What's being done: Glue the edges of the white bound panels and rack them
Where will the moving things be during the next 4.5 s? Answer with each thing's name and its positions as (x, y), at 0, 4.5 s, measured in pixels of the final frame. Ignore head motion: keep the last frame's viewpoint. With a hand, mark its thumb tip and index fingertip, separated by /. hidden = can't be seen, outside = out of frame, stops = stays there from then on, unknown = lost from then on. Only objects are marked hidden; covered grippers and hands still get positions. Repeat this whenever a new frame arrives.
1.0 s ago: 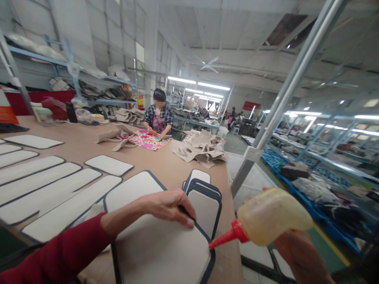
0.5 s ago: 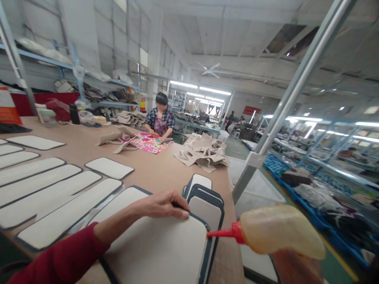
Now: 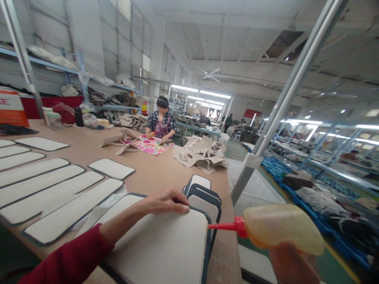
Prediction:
white panel with dark bound edge: (155, 245) (178, 218)
left hand: (194, 213)/(182, 218) (169, 177)/(165, 184)

